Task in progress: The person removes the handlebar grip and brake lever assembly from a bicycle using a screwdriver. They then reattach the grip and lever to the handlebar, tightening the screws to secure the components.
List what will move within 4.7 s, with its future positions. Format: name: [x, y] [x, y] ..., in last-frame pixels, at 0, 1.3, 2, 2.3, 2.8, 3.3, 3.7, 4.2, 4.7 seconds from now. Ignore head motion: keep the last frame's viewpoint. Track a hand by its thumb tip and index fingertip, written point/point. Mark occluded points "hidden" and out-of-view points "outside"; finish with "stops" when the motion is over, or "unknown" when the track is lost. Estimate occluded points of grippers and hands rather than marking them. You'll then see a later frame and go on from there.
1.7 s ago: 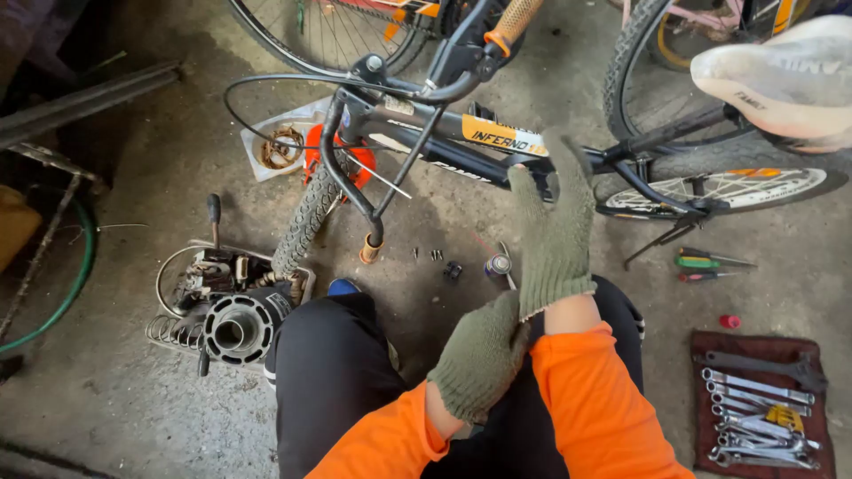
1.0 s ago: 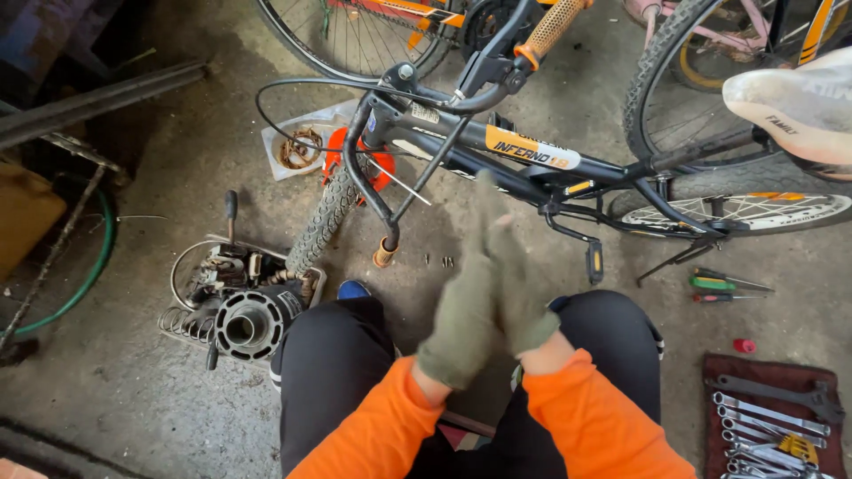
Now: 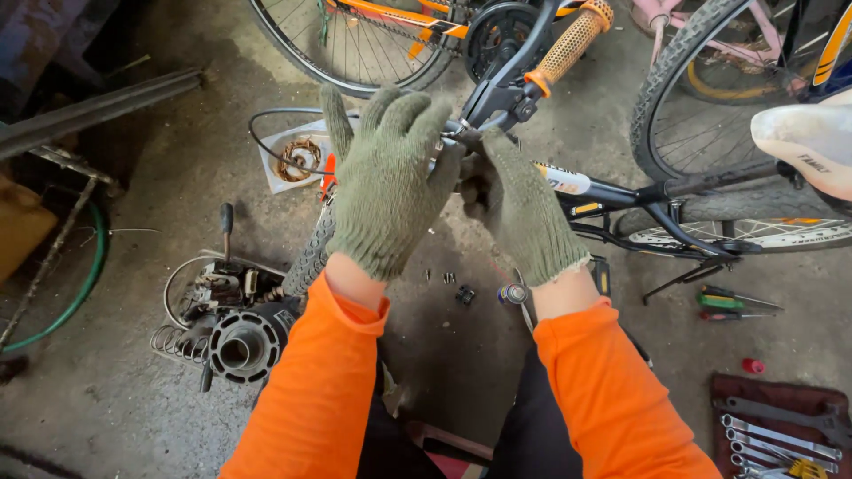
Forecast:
black handlebar with orange grips and brake lever: [459, 133] [465, 146] [433, 133] [414, 133] [392, 140] [389, 130] [373, 125] [368, 134] [363, 142]
left hand: [452, 147]/[446, 103] [451, 159]/[466, 119] [404, 177]/[403, 140] [406, 201]/[370, 133] [401, 181]/[385, 144] [391, 162]/[387, 149] [392, 164]/[384, 144] [360, 169]/[291, 124] [358, 180]/[347, 149]
right hand: [497, 131]/[462, 143] [490, 133]/[466, 122] [496, 122]/[495, 147] [498, 124]/[486, 142] [498, 144]/[472, 162] [390, 231]/[393, 204] [390, 208]/[391, 197] [379, 189]/[400, 189] [401, 203]/[407, 204]

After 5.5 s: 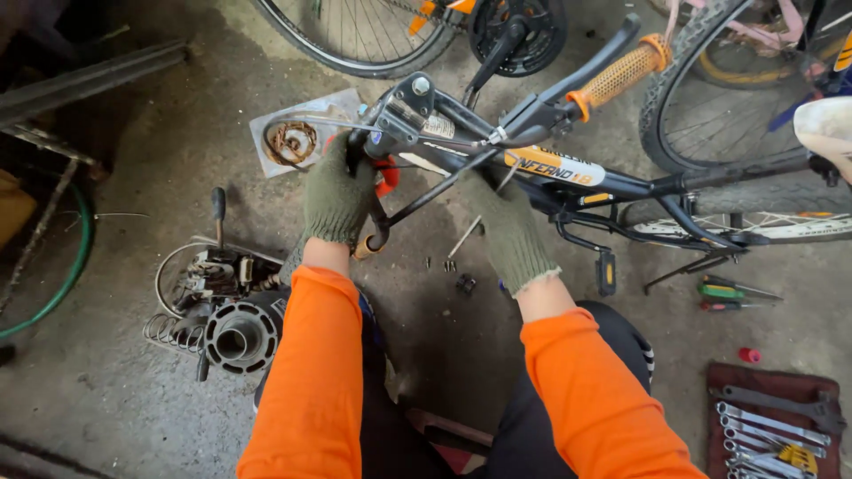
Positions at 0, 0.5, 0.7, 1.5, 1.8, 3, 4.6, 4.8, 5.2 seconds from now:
black handlebar with orange grips and brake lever: [373, 126] [366, 101] [361, 105] [376, 309] [380, 444] [423, 449] [441, 389] [438, 384] [483, 348]
long silver hex key: [479, 220] [483, 204] [493, 202] [470, 278] [445, 363] hidden hidden hidden hidden
left hand: [367, 161]/[362, 139] [359, 143]/[357, 117] [352, 126]/[351, 99] [347, 338]/[322, 321] [421, 413]/[382, 289] [410, 414]/[423, 318] [469, 363]/[381, 308] [465, 360]/[382, 307] [446, 354]/[392, 294]
right hand: [464, 164]/[468, 170] [465, 178]/[463, 162] [473, 169]/[469, 174] [429, 302]/[432, 296] [407, 382]/[407, 364] [440, 374]/[441, 361] [474, 322]/[449, 315] [467, 331]/[443, 309] [426, 351]/[420, 327]

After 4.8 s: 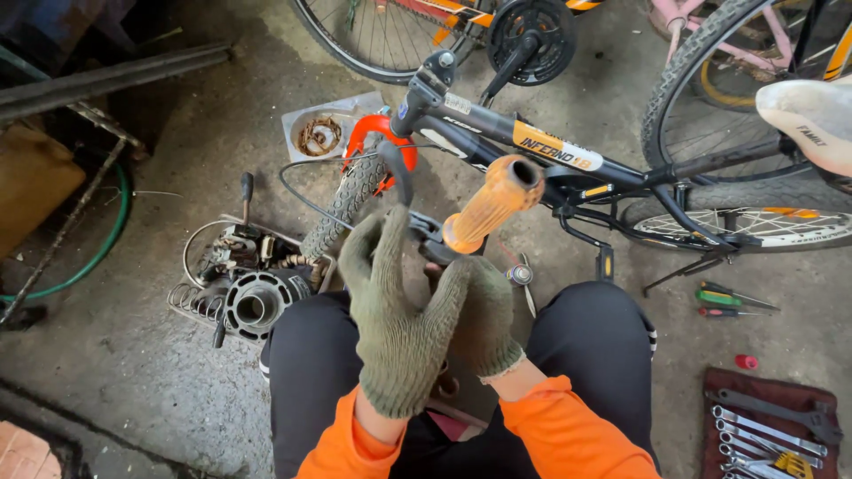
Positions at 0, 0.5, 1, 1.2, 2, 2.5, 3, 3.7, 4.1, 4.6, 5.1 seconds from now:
black handlebar with orange grips and brake lever: [442, 263] [479, 234] [486, 244] [473, 254] [463, 257] [540, 274] [505, 386] [510, 412] [514, 417] stops
long silver hex key: hidden hidden [483, 261] [538, 253] [563, 247] [551, 298] [576, 329] [636, 267] [553, 286] [543, 324] [505, 339]
left hand: [464, 272]/[400, 211] [448, 274]/[406, 220] [411, 241]/[408, 200] [395, 173]/[384, 165] [376, 192]/[364, 144] [560, 146]/[577, 78] [533, 229]/[531, 238] [512, 248]/[512, 270] [520, 250]/[519, 268] [520, 252]/[524, 271] [525, 259]/[535, 278]
right hand: [467, 276]/[447, 256] [430, 283]/[427, 262] [472, 296]/[475, 292] [505, 268]/[505, 275] [588, 236]/[578, 227] [616, 287]/[610, 284] [629, 366]/[617, 346] [596, 304]/[580, 287] [539, 307]/[544, 291] [546, 307]/[547, 291] [535, 313]/[534, 291]

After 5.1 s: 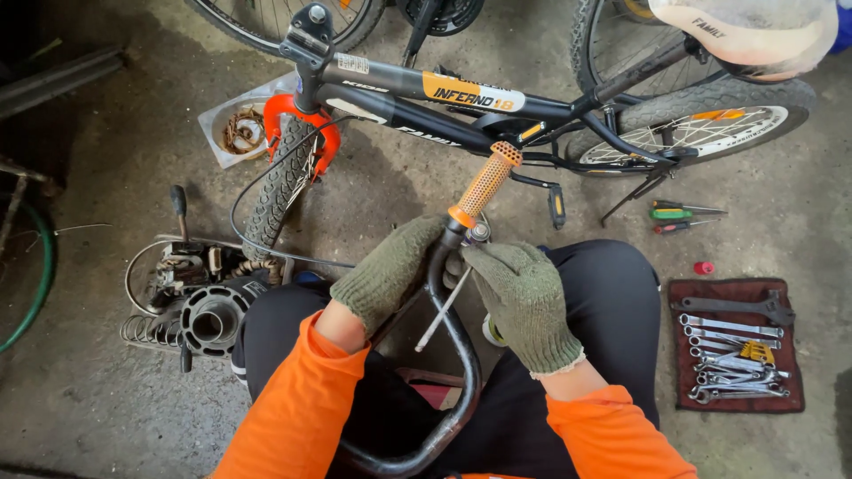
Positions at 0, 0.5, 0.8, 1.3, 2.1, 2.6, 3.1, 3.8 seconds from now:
long silver hex key: [447, 305] [529, 243] [517, 226] [443, 296] [516, 219] [527, 219] [537, 211] [542, 213]
right hand: [473, 272]/[466, 251] [466, 267]/[476, 255] [485, 259]/[485, 241] [470, 274]/[467, 251] [476, 245]/[477, 249] [482, 251]/[487, 254] [480, 263]/[490, 255] [500, 240]/[508, 227]

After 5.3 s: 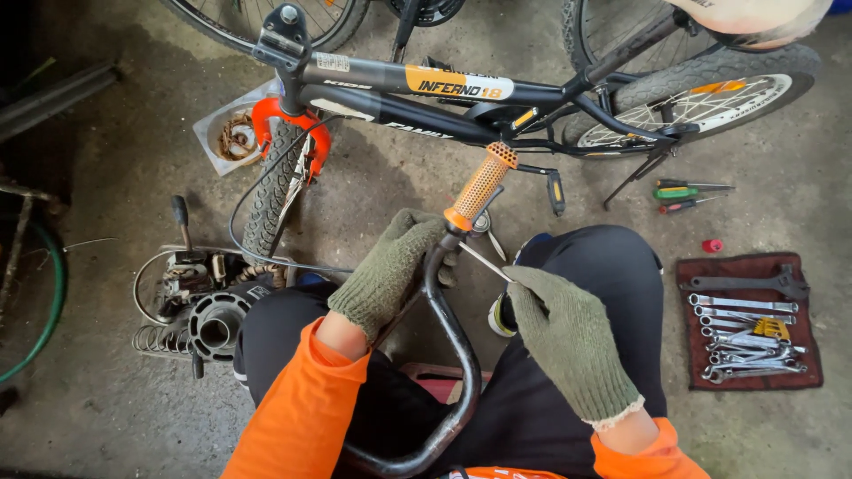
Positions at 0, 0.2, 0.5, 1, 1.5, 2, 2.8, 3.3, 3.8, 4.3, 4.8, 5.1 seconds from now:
left hand: [440, 227]/[448, 229] [437, 222]/[441, 228] [439, 225]/[445, 228] [448, 227]/[453, 230] [446, 231]/[455, 229] [450, 226]/[448, 232] [445, 226]/[450, 229] [458, 226]/[460, 230] stops
right hand: [517, 295]/[511, 273] [500, 334]/[501, 272] [522, 309]/[508, 271] [522, 301]/[495, 292] [527, 307]/[519, 269] [513, 302]/[507, 282] [515, 288]/[510, 269] [513, 285]/[500, 264] [504, 281]/[499, 263] [503, 290]/[499, 271] [507, 284]/[494, 267] [490, 279]/[495, 258]

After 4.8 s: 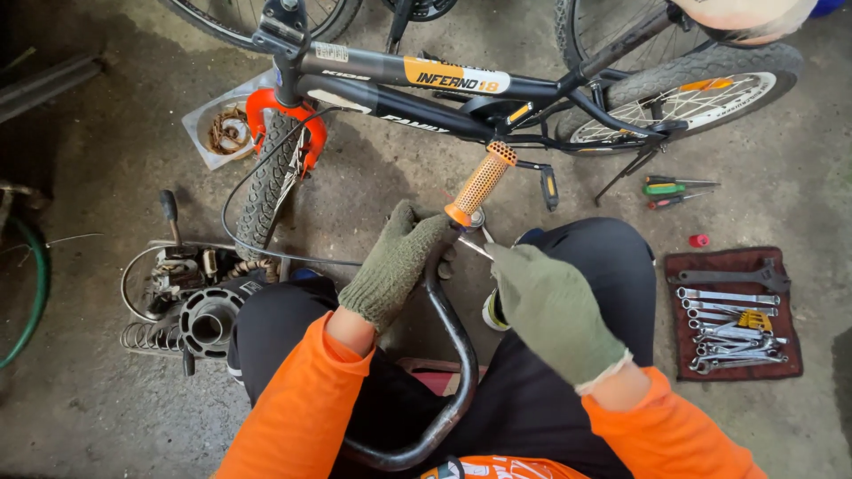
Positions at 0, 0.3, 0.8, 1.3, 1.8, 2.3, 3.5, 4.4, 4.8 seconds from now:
black handlebar with orange grips and brake lever: [469, 375] [469, 376] [469, 374] [468, 377] [473, 377] [471, 378] [456, 359] [463, 375] [467, 383]
long silver hex key: [482, 253] [482, 256] [490, 264] [475, 246] [475, 251] [476, 248] [501, 321] [527, 306] [620, 294]
left hand: [451, 217]/[441, 225] [446, 216]/[442, 224] [447, 216]/[442, 224] [449, 218]/[442, 224] [455, 219]/[446, 227] [458, 223]/[455, 222] [460, 267]/[458, 239] [445, 243]/[449, 226] [445, 237]/[450, 226]
right hand: [500, 277]/[487, 261] [484, 273]/[488, 252] [495, 273]/[484, 272] [488, 263]/[484, 248] [482, 269]/[471, 257] [485, 267]/[482, 247] [497, 279]/[495, 285] [558, 301]/[551, 284] [577, 311]/[568, 299]

